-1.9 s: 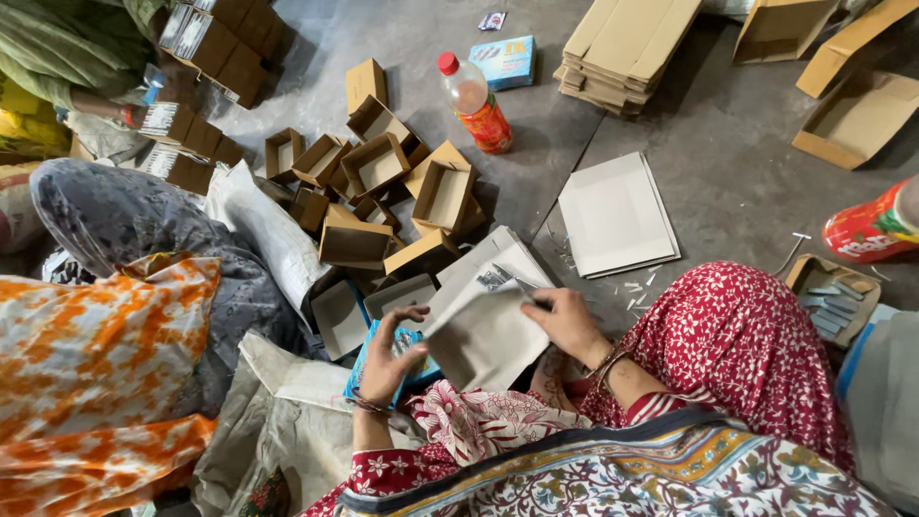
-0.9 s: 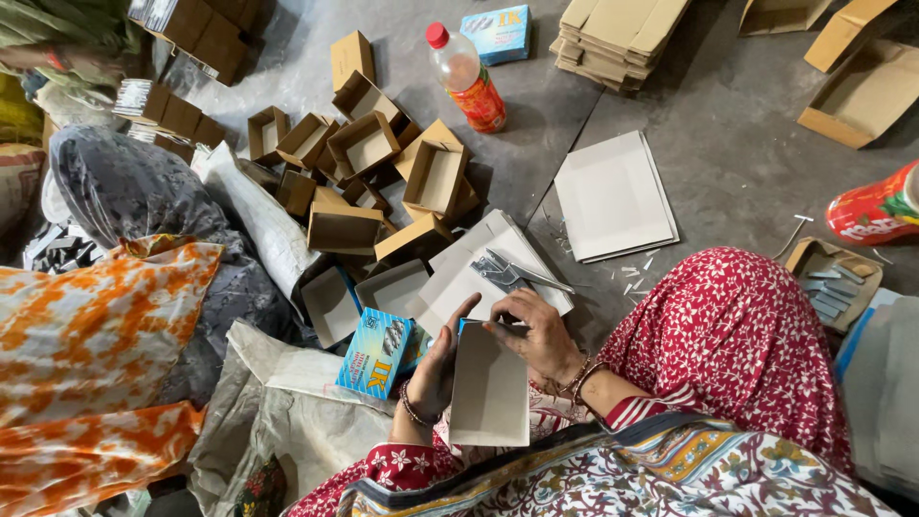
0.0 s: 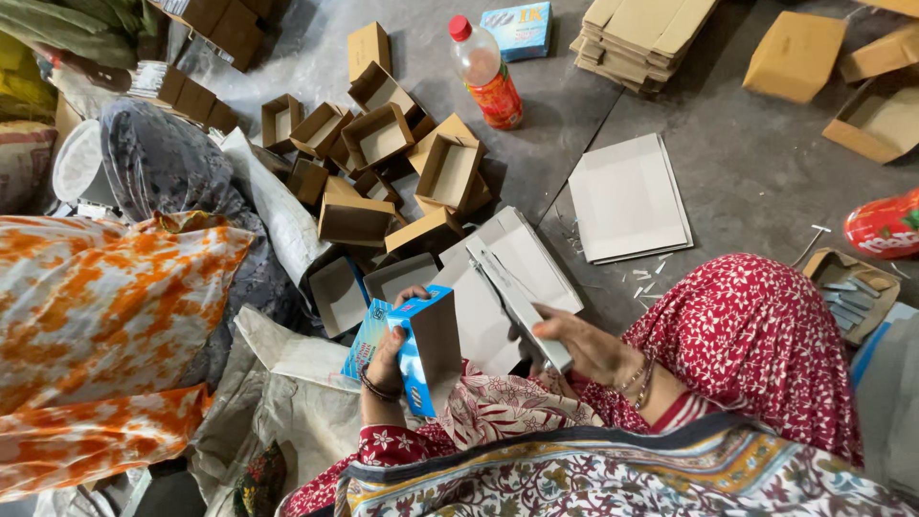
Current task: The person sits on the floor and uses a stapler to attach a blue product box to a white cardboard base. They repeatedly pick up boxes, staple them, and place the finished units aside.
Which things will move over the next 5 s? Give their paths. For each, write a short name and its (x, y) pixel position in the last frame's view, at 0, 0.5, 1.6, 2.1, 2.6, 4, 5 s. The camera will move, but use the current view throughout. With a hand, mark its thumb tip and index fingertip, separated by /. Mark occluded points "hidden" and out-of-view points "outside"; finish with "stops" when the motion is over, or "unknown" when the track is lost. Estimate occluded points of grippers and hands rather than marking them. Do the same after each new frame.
metal plier stapler: (517, 304) (511, 358) (497, 382) (514, 320) (524, 258) (513, 259) hidden
blue box tray with white inside: (428, 349) (428, 352) (433, 357) (389, 313) (396, 307) (431, 280) (492, 285)
blue box tray with white inside: (402, 279) (402, 279) (402, 279) (402, 279) (402, 279) (402, 279) (418, 260)
left hand: (396, 331)/(424, 298) (413, 352)/(436, 310) (444, 359)/(458, 317) (425, 319)/(398, 281) (379, 303)/(359, 291) (461, 320)/(458, 293) (403, 311)/(410, 298)
right hand: (535, 334)/(506, 323) (532, 394)/(502, 366) (528, 433)/(486, 384) (513, 372)/(501, 339) (537, 298)/(550, 247) (459, 279)/(470, 249) (517, 273)/(531, 237)

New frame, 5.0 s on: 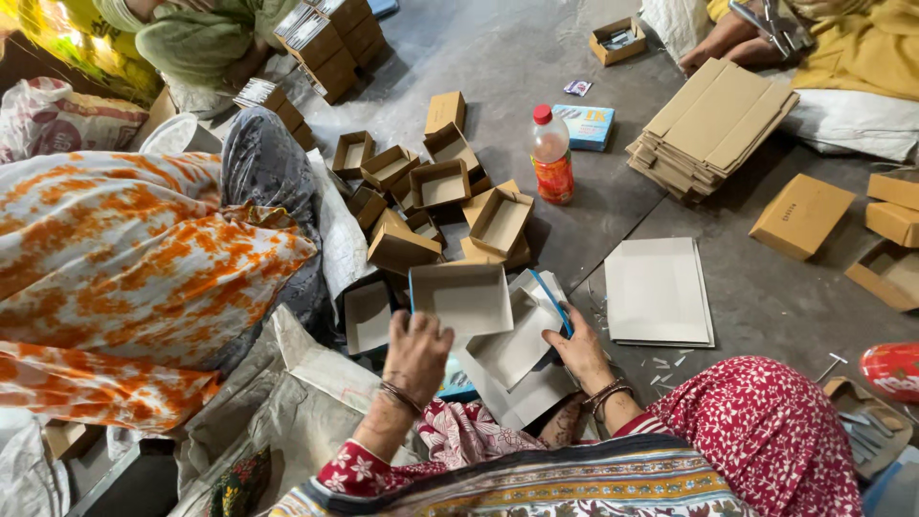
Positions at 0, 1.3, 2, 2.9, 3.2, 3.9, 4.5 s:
blue box tray with white inside: (455, 379) (455, 379) (455, 379) (455, 379) (456, 375) (449, 265) (483, 311)
blue box tray with white inside: (369, 316) (381, 270) (507, 325) (499, 311) (523, 295) (504, 307) hidden
blue box tray with white inside: (459, 299) (510, 325) hidden hidden hidden hidden hidden
left hand: (434, 344)/(443, 333) (411, 321)/(408, 322) (450, 376)/(462, 369) (406, 306)/(412, 297) (452, 388)/(442, 345) (402, 318)/(425, 307) (464, 368)/(461, 332)
right hand: (545, 333)/(563, 303) (555, 330)/(569, 304) (552, 334)/(562, 308) (572, 329)/(571, 308) (590, 325)/(592, 304) (570, 324)/(577, 302) (563, 320)/(561, 306)

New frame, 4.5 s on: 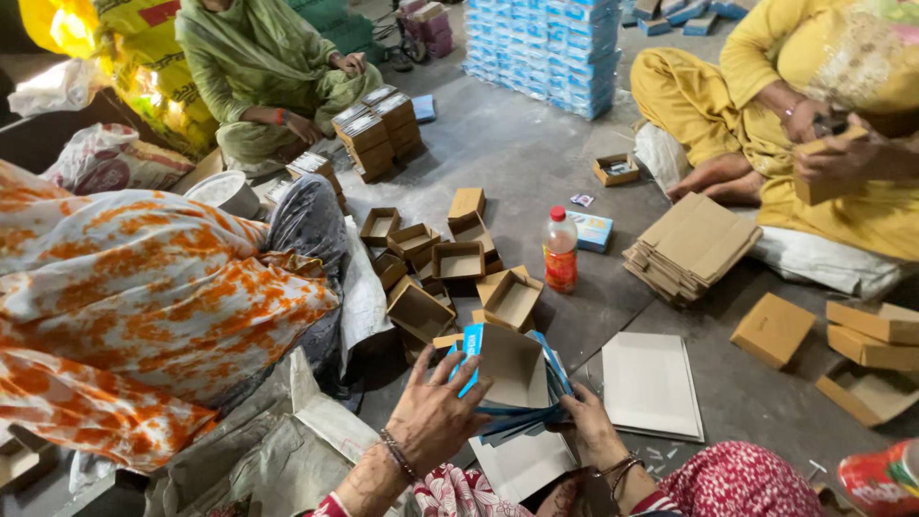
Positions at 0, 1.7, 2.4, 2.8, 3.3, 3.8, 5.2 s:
metal plier stapler: hidden (550, 387) (575, 403) (572, 401) (585, 395) (585, 395) (580, 462)
white and blue foldable box card: hidden (503, 405) (511, 430) (480, 393) (540, 501) (543, 486) (481, 437)
left hand: (480, 417)/(481, 383) (354, 458)/(350, 435) (493, 431)/(445, 400) (452, 389)/(432, 362) (478, 442)/(485, 427) (507, 431)/(503, 405) (476, 430)/(487, 398)
right hand: (562, 394)/(559, 382) (547, 428)/(544, 398) (565, 449)/(582, 391) (549, 435)/(573, 392) (568, 429)/(562, 420) (524, 450)/(536, 422) (589, 507)/(550, 499)

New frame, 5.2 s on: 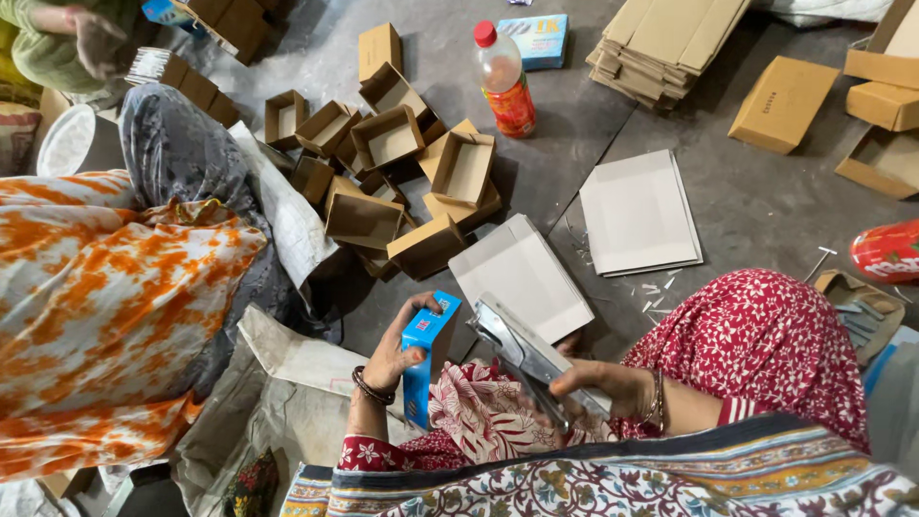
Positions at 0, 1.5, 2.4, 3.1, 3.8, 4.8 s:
metal plier stapler: (528, 359) (498, 352) (547, 287) (575, 288) (575, 288) (529, 292)
white and blue foldable box card: (427, 359) (423, 327) (369, 316) (496, 338) (510, 364) (424, 355)
left hand: (417, 355)/(434, 308) (442, 340)/(419, 288) (351, 318)/(334, 311) (449, 349)/(450, 302) (466, 320)/(470, 301) (389, 315)/(418, 295)
right hand: (557, 385)/(522, 383) (512, 406)/(491, 345) (508, 317)/(512, 276) (529, 306)/(517, 271) (512, 311)/(513, 285) (533, 327)/(536, 275)

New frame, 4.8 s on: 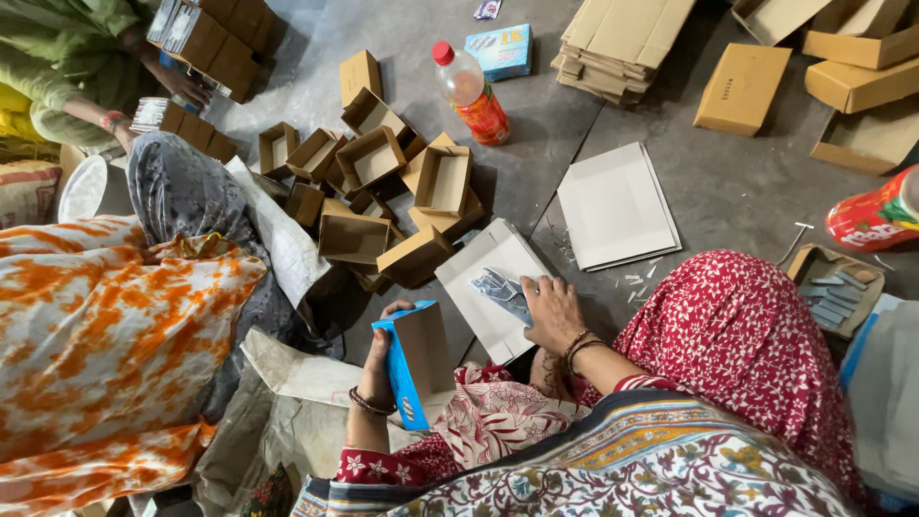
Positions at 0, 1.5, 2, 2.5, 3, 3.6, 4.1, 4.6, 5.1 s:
metal plier stapler: (508, 296) (492, 368) (490, 369) (490, 370) (474, 386) (520, 269) (519, 267) (513, 272) (506, 278)
white and blue foldable box card: (416, 365) (424, 366) (425, 368) (429, 368) (418, 372) (369, 325) stops
white and blue foldable box card: (495, 292) (495, 292) (495, 292) (495, 292) (495, 292) (495, 292) (507, 292) (493, 356) (456, 380)
left hand: (376, 327)/(406, 306) (426, 373)/(434, 329) (433, 372)/(436, 328) (441, 374)/(441, 329) (426, 368)/(441, 325) (497, 327)/(456, 291) (481, 305)/(442, 288) (453, 344)/(439, 321) (427, 335)/(420, 316)
right hand: (527, 330)/(526, 279) (505, 407)/(483, 392) (503, 402)/(494, 389) (492, 407)/(490, 396) (491, 434)/(480, 417) (516, 311)/(536, 276) (517, 307)/(539, 273) (526, 284)/(512, 272) (513, 303)/(502, 288)

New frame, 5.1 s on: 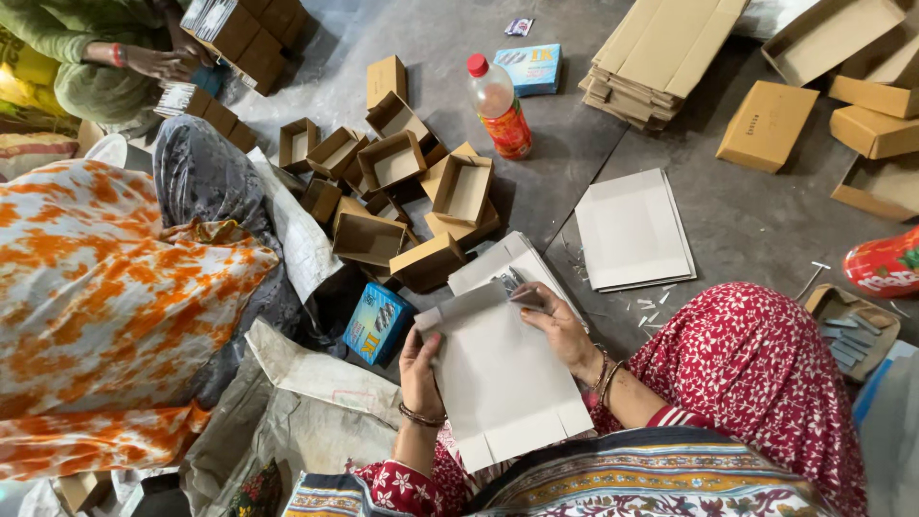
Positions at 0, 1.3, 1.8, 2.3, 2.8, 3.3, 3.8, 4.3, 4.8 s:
metal plier stapler: (517, 287) (525, 297) (512, 350) (506, 365) (500, 369) (493, 384) (501, 352) (516, 325) (531, 297)
white and blue foldable box card: (503, 373) (481, 380) (432, 361) (443, 360) (450, 364) (434, 370) (416, 342) (488, 298) (508, 362)
left hand: (434, 338)/(428, 319) (403, 332)/(444, 308) (403, 353)/(422, 313) (438, 361)/(442, 319) (453, 369)/(449, 324) (440, 368)/(453, 321) (425, 340)/(398, 294) (459, 364)/(404, 287) (477, 352)/(469, 307)
right hand: (523, 313)/(512, 298) (530, 332)/(541, 281) (533, 371)/(506, 385) (522, 390)/(492, 378) (509, 400)/(499, 384) (525, 430)/(494, 401) (503, 379)/(495, 330) (550, 275)/(523, 287) (518, 317)/(509, 322)

